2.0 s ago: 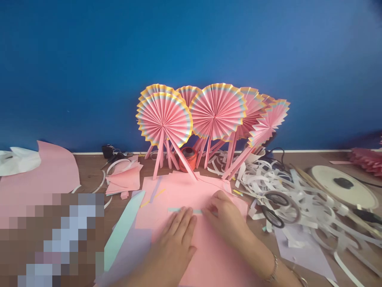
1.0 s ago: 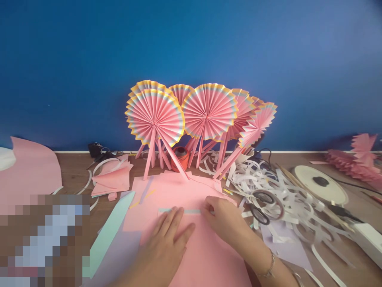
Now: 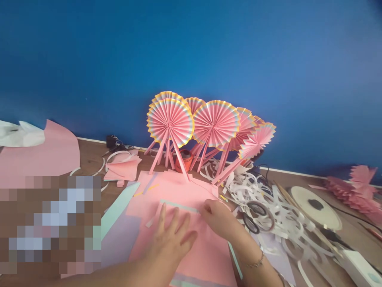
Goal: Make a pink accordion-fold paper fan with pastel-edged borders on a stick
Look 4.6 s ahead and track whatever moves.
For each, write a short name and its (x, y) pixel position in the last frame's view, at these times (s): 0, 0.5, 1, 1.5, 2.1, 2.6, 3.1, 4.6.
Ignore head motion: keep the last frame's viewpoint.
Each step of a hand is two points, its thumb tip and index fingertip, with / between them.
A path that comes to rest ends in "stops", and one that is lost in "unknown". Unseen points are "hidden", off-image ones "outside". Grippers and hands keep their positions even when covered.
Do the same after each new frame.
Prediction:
pink paper sheet with pastel borders: (192, 247) (192, 247) (188, 240) (185, 240) (189, 240) stops
left hand: (184, 258)/(196, 234) (183, 258)/(196, 233) (188, 258)/(199, 232) (189, 259)/(199, 233) (187, 261)/(199, 232) (189, 262)/(199, 232) (174, 260)/(198, 233) (164, 256)/(197, 232)
right hand: (205, 209)/(208, 219) (206, 210)/(212, 218) (205, 208)/(206, 217) (200, 209)/(199, 218) (200, 210)/(202, 216) (200, 209)/(200, 215) (200, 209)/(201, 215) (205, 209)/(205, 214)

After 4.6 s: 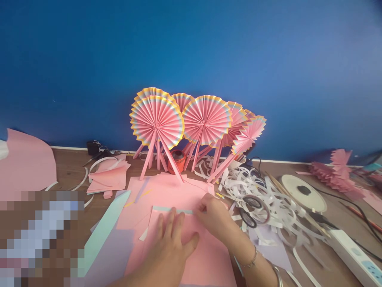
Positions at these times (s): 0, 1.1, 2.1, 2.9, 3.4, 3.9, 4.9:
wide mint paper strip: (104, 228) (104, 228) (109, 240) (99, 243) (117, 251) (144, 181) (173, 162)
black-handled scissors: (246, 210) (246, 210) (246, 210) hidden hidden (263, 182) (220, 211)
left hand: (163, 266)/(196, 235) (184, 254)/(196, 234) (129, 208)/(136, 201) (128, 206)/(136, 199) (108, 219)/(133, 198) (103, 191)/(99, 192) (178, 178)/(176, 189)
right hand: (202, 210)/(203, 215) (213, 207)/(211, 210) unknown

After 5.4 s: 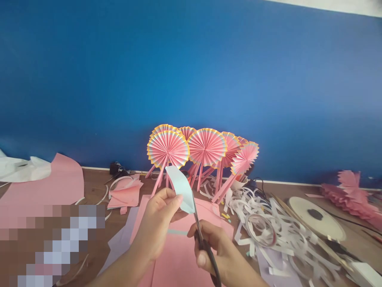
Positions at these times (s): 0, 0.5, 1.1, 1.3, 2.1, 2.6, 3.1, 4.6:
wide mint paper strip: (181, 188) (183, 194) (184, 196) (184, 193) (178, 193) (188, 202) (194, 189) (201, 190)
black-handled scissors: (201, 237) (200, 237) (199, 234) (199, 234) (202, 247) (224, 246) (225, 245) (225, 239)
left hand: (183, 193)/(183, 202) (183, 194)/(182, 204) (182, 194)/(181, 204) (182, 194)/(182, 204) (181, 191)/(178, 199) (188, 209)/(185, 206) (188, 206)/(188, 204) (193, 214)/(189, 203)
right hand: (198, 259)/(189, 240) (195, 256)/(190, 241) (187, 258)/(193, 242) (187, 258)/(193, 241) (198, 284)/(197, 256) (226, 276)/(210, 257) (225, 276)/(215, 257) (220, 263)/(221, 253)

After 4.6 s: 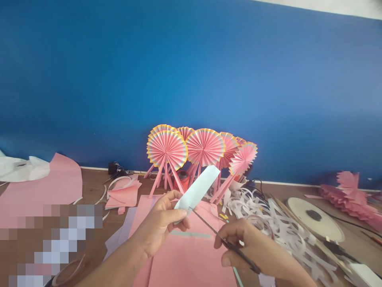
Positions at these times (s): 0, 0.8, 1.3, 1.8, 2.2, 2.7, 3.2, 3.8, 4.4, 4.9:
pink paper sheet with pastel borders: (191, 261) (191, 261) (195, 262) (176, 278) (176, 281) stops
wide mint paper strip: (198, 190) (202, 212) stops
black-handled scissors: (222, 239) (223, 230) (223, 222) (217, 219) (213, 215) stops
small mint paper snippet: hidden hidden hidden hidden (191, 226) (196, 240) (200, 252) (201, 254) (201, 255) (203, 256)
left hand: (190, 214)/(186, 203) (180, 214)/(184, 202) outside/(222, 283) outside (194, 219)/(189, 208) (189, 238)/(196, 241) (190, 284)/(200, 278) outside/(198, 273) outside/(199, 275) (193, 286)/(199, 276)
right hand: (217, 264)/(218, 254) (225, 246)/(224, 228) (236, 232)/(228, 222) (227, 232)/(220, 219) (194, 229)/(193, 231) (214, 217)/(215, 227) (212, 250)/(214, 259) (213, 253)/(213, 260) (213, 253)/(212, 258) (214, 257)/(212, 259)

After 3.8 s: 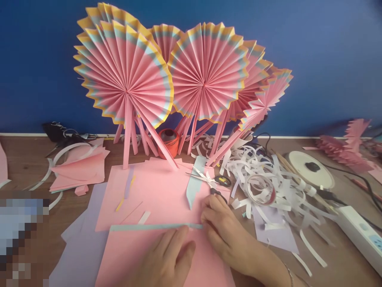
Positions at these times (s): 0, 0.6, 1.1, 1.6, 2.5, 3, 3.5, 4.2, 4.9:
pink paper sheet with pastel borders: (164, 258) (164, 258) (164, 258) (164, 258) (164, 258) (161, 219) (126, 202) (100, 192) (121, 196)
black-handled scissors: (212, 183) (212, 183) (212, 183) (212, 183) (212, 183) (216, 187) (221, 192) (226, 194) (207, 239)
small mint paper snippet: (196, 226) (196, 227) (198, 226) (198, 226) (196, 228) (231, 211) (207, 232) (194, 229) (201, 230)
left hand: (194, 269)/(193, 244) (194, 268)/(193, 246) (187, 261)/(193, 245) (183, 255)/(192, 246) (174, 254)/(192, 247) (115, 209)/(89, 165) (93, 209)/(111, 185) (19, 192)/(77, 160) (57, 190)/(96, 164)
right hand: (210, 224)/(211, 235) (210, 223)/(210, 233) (211, 225)/(210, 233) (212, 225)/(213, 232) (210, 232)/(209, 235) (231, 213)/(233, 218) (236, 192)/(222, 186) (220, 206)/(213, 185) (197, 262)/(185, 225)

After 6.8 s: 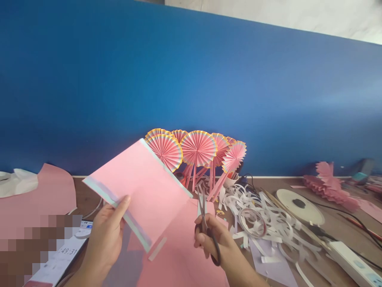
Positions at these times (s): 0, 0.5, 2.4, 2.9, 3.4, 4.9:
pink paper sheet with pastel borders: (140, 194) (154, 210) hidden (157, 241) (182, 269) (188, 272)
black-handled scissors: (205, 226) (208, 225) (226, 224) (225, 242) stops
small mint paper snippet: (189, 195) (202, 195) hidden (200, 216) (206, 231) (216, 243)
left hand: (133, 194)/(134, 186) (147, 217)/(145, 208) unknown
right hand: (197, 235)/(195, 228) (197, 228)/(193, 231) (235, 237)/(228, 227) (212, 231)/(209, 238) (210, 249)/(220, 255) (241, 241)/(228, 228)

